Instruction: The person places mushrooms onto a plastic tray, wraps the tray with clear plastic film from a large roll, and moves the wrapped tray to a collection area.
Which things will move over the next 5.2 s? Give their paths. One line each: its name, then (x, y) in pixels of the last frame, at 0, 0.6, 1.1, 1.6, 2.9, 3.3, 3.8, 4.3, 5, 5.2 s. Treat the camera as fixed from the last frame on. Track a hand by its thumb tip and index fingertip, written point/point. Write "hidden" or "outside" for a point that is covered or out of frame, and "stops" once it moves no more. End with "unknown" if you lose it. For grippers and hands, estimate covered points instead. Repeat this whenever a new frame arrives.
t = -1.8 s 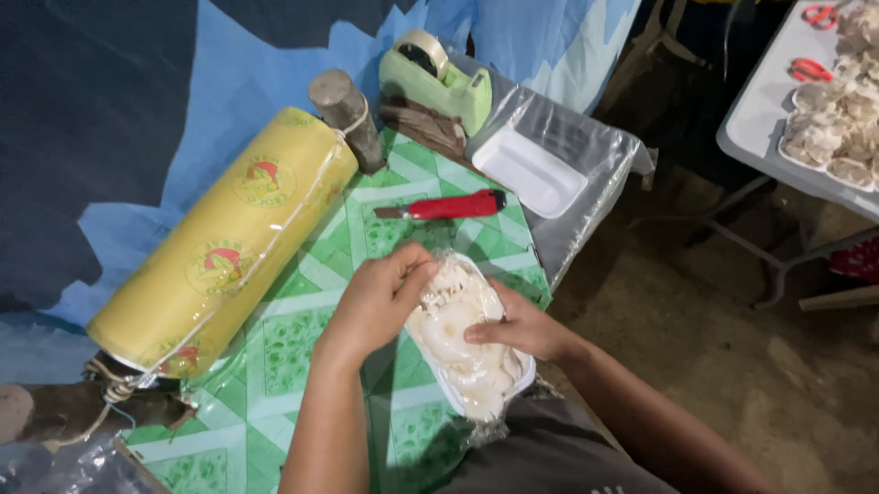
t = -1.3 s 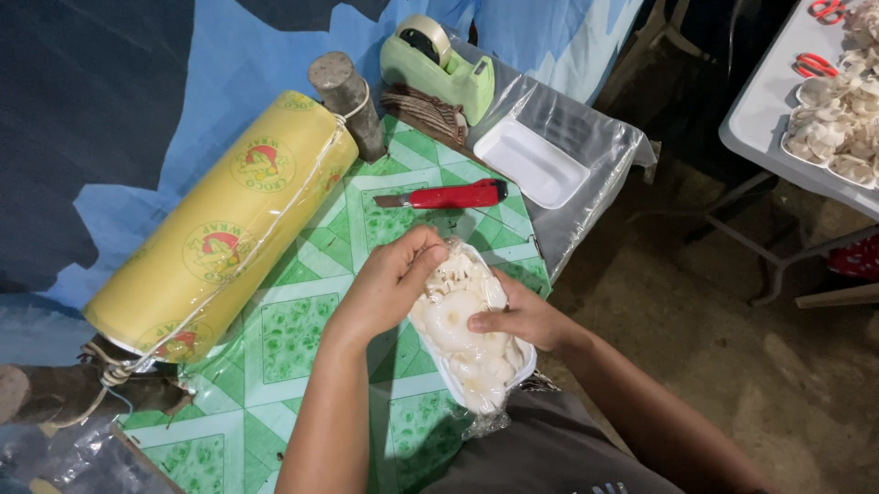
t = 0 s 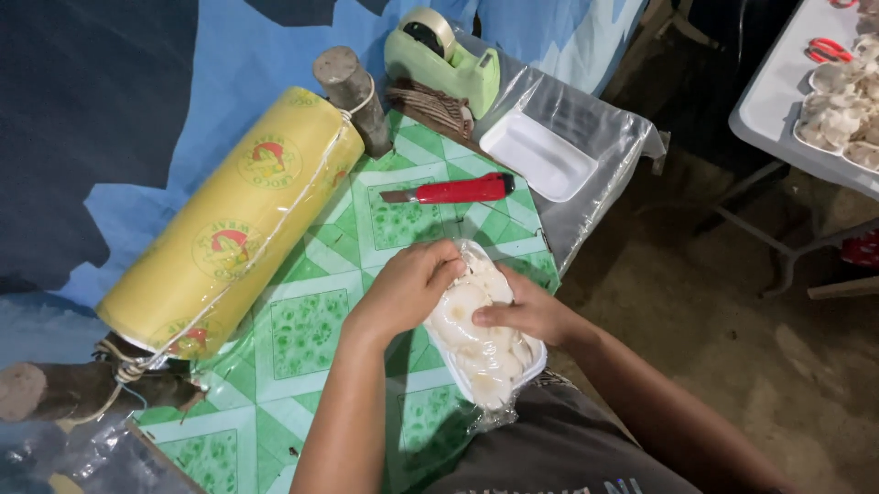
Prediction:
film-wrapped tray of mushrooms: (483, 327) (479, 326) (454, 341) (439, 376) (491, 378) (480, 377) (475, 376) (486, 368) stops
left hand: (458, 267)/(455, 279) (451, 267)/(451, 278) (403, 235)/(408, 243) (390, 255)/(397, 260) (360, 255)/(372, 262) (343, 281)/(385, 285) (362, 305)/(356, 312) (333, 270)/(376, 281) (274, 263)/(298, 268) (397, 296)/(402, 284)
right hand: (469, 320)/(467, 286) (465, 322)/(467, 286) (460, 357)/(455, 288) (462, 394)/(448, 323) (511, 403)/(493, 330) (492, 404)/(481, 328) (489, 403)/(478, 333) (492, 394)/(491, 321) (488, 388)/(487, 324) (486, 388)/(484, 322)

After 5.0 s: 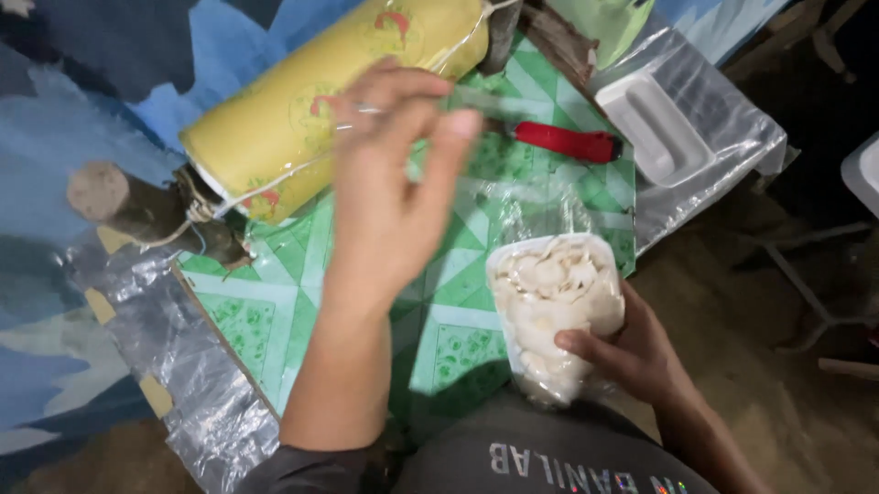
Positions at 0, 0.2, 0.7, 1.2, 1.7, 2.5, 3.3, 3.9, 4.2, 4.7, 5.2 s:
film-wrapped tray of mushrooms: (554, 316) (557, 318) (567, 317) (557, 329) (561, 316) (596, 347) (598, 341) (640, 339) (643, 341) (604, 334) (592, 334)
left hand: (467, 118)/(461, 140) (581, 205)/(533, 204) (497, 157)/(523, 85) (511, 128)/(542, 101) (492, 128)/(513, 131) (650, 213)/(643, 238) (650, 221)/(647, 236) (624, 277)/(663, 229) (619, 294)/(657, 232) (636, 210)/(621, 200) (648, 214)/(604, 240)
right hand: (562, 340)/(570, 279) (561, 340)/(567, 276) (582, 339)/(580, 277) (572, 357)/(575, 284) (576, 335)/(572, 279) (681, 276)/(622, 251) (611, 337)/(619, 277) (674, 312)/(656, 262) (669, 321)/(658, 284) (605, 316)/(610, 259) (588, 305)/(601, 263)

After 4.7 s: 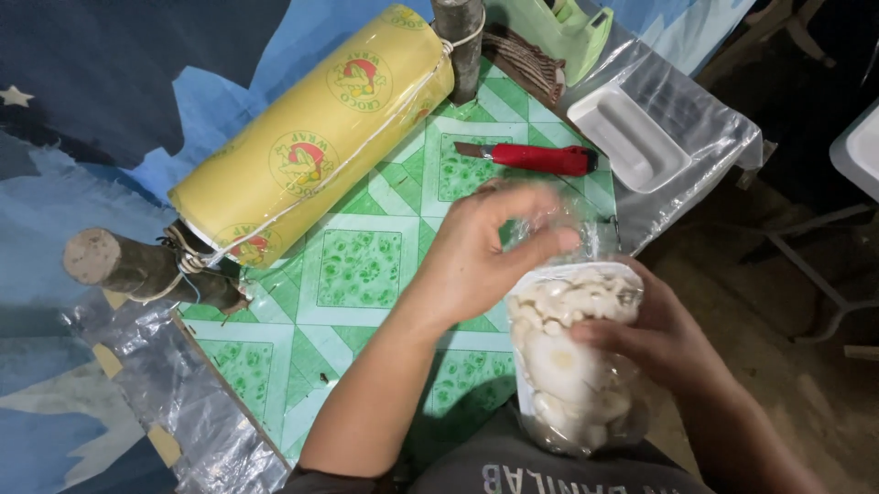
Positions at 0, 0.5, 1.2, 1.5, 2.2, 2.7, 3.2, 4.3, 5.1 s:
film-wrapped tray of mushrooms: (575, 354) (565, 355) (582, 374) (577, 373) (580, 367) (583, 359) (595, 384) (575, 367) (578, 374)
left hand: (580, 235)/(570, 224) (590, 238)/(561, 264) (619, 262)/(579, 304) (612, 249)/(553, 298) (636, 290)/(627, 259) (620, 333)/(612, 269) (631, 285)/(620, 298) (676, 223)/(667, 234) (631, 272)/(626, 286)
right hand: (580, 335)/(581, 277) (563, 325)/(574, 280) (606, 312)/(619, 320) (634, 330)/(642, 281) (571, 350)/(587, 298) (599, 326)/(593, 276) (659, 300)/(661, 316) (595, 330)/(591, 300) (651, 303)/(657, 317)

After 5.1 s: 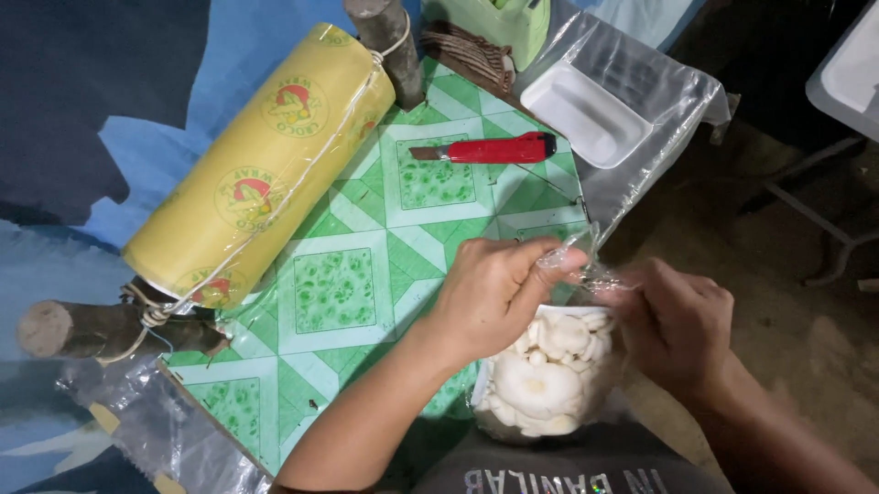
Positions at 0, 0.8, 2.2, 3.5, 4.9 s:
film-wrapped tray of mushrooms: (544, 370) (550, 362) (545, 340) (530, 316) (559, 324)
left hand: (572, 263)/(579, 275) (538, 272)/(546, 278) (542, 302)/(550, 305) (458, 270)/(493, 240) (536, 231)/(500, 230)
right hand: (612, 286)/(621, 298) (586, 296)/(545, 269) (551, 312)/(551, 291) (531, 343)/(522, 300) (565, 352)/(559, 331)

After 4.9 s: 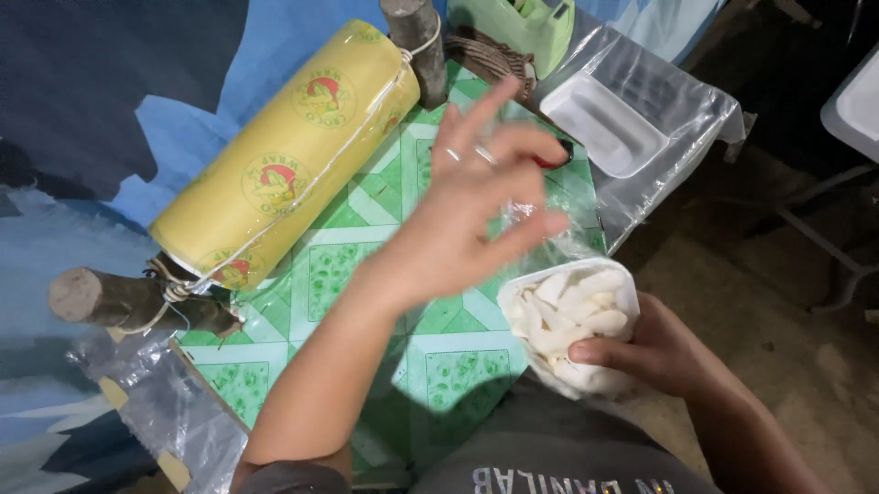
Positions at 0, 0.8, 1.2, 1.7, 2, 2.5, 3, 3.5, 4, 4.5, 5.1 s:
film-wrapped tray of mushrooms: (570, 327) (567, 343) (563, 337) (584, 330) (579, 349) (589, 370) (593, 373) (589, 375) (590, 368) (594, 375) (591, 362)
left hand: (562, 226)/(526, 224) (526, 183)/(562, 167) (491, 122)/(501, 115) (380, 111)/(428, 109) (596, 231)/(570, 266) (612, 270)/(585, 281) (588, 263)/(566, 301) (590, 254)/(568, 297) (594, 253)/(607, 261) (596, 252)/(611, 284) (586, 243)/(601, 282)
right hand: (576, 354)/(570, 333) (562, 368)/(553, 319) (575, 362)/(554, 321) (590, 348)/(577, 302) (585, 367)/(567, 323) (612, 310)/(593, 300) (676, 283)/(622, 253) (581, 207)/(574, 227) (559, 158)/(547, 155) (732, 72)/(575, 186) (819, 87)/(795, 107)

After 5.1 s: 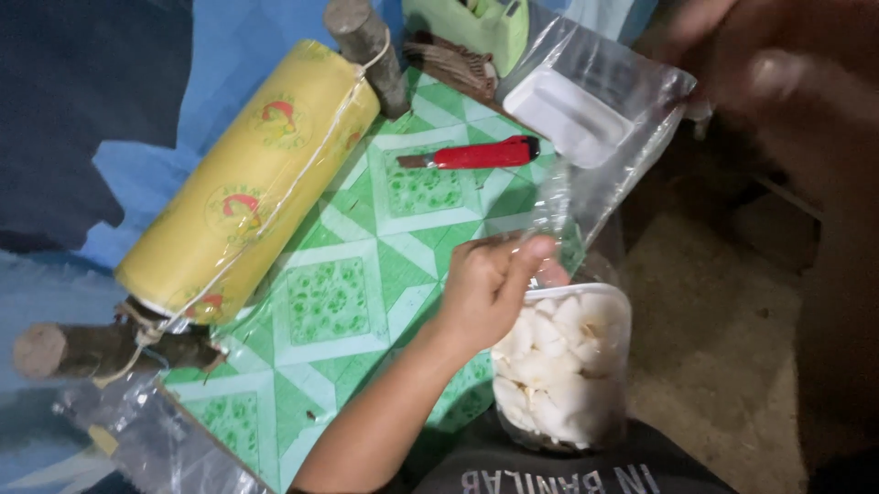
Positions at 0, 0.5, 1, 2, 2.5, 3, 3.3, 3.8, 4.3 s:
film-wrapped tray of mushrooms: (560, 365) (565, 365) (562, 361) (555, 365) (561, 356) (557, 356) (563, 361) (564, 361) (577, 357)
left hand: (542, 247)/(565, 281) (557, 261)/(530, 302) (539, 255)/(510, 296) (544, 274)/(538, 272) (591, 281)/(586, 259) (582, 285)/(582, 227) (585, 296)/(578, 227) (582, 292)/(586, 219) (595, 294)/(598, 235)
right hand: (740, 75)/(724, 95) (579, 296)/(556, 312) (583, 320)/(565, 271) (608, 291)/(607, 308) (613, 265)/(597, 275) (599, 278)/(575, 262) (594, 289)/(560, 254) (592, 291)/(574, 259) (581, 324)/(573, 264)

